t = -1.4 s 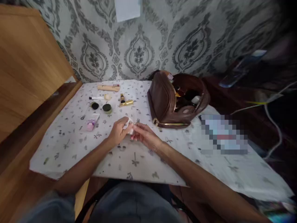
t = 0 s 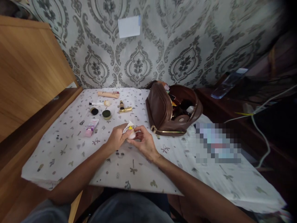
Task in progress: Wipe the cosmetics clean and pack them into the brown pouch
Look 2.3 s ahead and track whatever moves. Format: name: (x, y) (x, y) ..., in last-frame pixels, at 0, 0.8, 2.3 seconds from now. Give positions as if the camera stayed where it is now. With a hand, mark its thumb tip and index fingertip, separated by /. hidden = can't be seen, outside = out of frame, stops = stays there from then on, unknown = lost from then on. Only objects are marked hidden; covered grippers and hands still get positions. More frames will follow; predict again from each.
left hand: (133, 129)/(131, 133) (133, 125)/(131, 128) (168, 131)/(184, 119)

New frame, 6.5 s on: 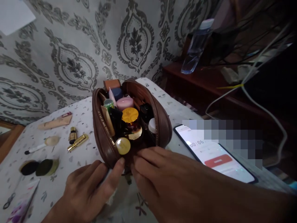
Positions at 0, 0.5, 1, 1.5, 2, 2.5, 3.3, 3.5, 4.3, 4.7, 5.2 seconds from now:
dark green round jar: (47, 168) (47, 168) (47, 168) (47, 168) (47, 168) (47, 168) (47, 168) (47, 168) (86, 187) (87, 190) (89, 194)
white wipe: (111, 196) (111, 187) (110, 179) (110, 180) (105, 212) outside outside (32, 216) (52, 209) (77, 197) (67, 203)
brown leather pouch: (131, 124) (131, 124) (131, 125) (131, 124) (129, 129) (126, 131) stops
left hand: (105, 181)/(123, 161) (108, 183)/(121, 169) (113, 196)/(122, 169) (110, 188)/(122, 169) (94, 211)/(115, 182) outside/(84, 211) outside outside/(38, 214) (49, 215)/(62, 197) (76, 206)/(78, 187) (61, 198)/(70, 195)
right hand: (136, 183)/(133, 190) (135, 189)/(139, 185) (136, 206)/(137, 184) (148, 216)/(160, 197) (141, 206)/(134, 205) (157, 181)/(146, 193) outside outside (67, 219)/(67, 193) (71, 212)/(73, 211) outside/(70, 208)

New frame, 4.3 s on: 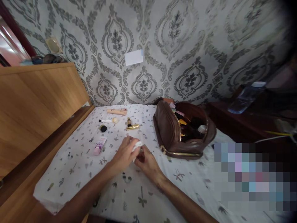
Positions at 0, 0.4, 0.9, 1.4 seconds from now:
dark green round jar: (139, 153) (139, 155) (139, 158) (153, 156)
white wipe: (137, 146) (147, 149) (144, 148) (154, 162)
left hand: (138, 147)/(141, 144) (147, 152)/(146, 145) (144, 142)/(143, 146) (154, 148)/(155, 145)
right hand: (136, 158)/(135, 147) (138, 156)/(137, 157) (136, 164)/(137, 154) (156, 160)/(154, 144)

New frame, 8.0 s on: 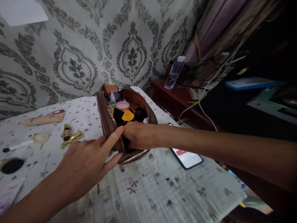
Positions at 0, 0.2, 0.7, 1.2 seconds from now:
left hand: (117, 148)/(120, 128) (117, 150)/(115, 135) stops
right hand: (130, 145)/(126, 142) (126, 142)/(120, 136) (124, 143)/(119, 139) (130, 142)/(124, 141)

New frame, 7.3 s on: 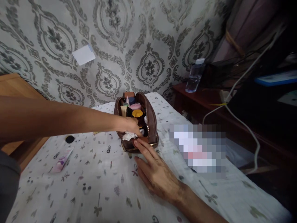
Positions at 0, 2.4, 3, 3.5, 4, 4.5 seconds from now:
white wipe: (129, 136) (135, 129) hidden hidden hidden hidden
left hand: (141, 136)/(136, 135) (130, 129)/(131, 130) (130, 132)/(130, 131) (130, 136)/(127, 132) (129, 135)/(129, 136) (129, 134)/(129, 131)
right hand: (142, 164)/(137, 164) (141, 162)/(133, 151) (143, 163)/(136, 162) stops

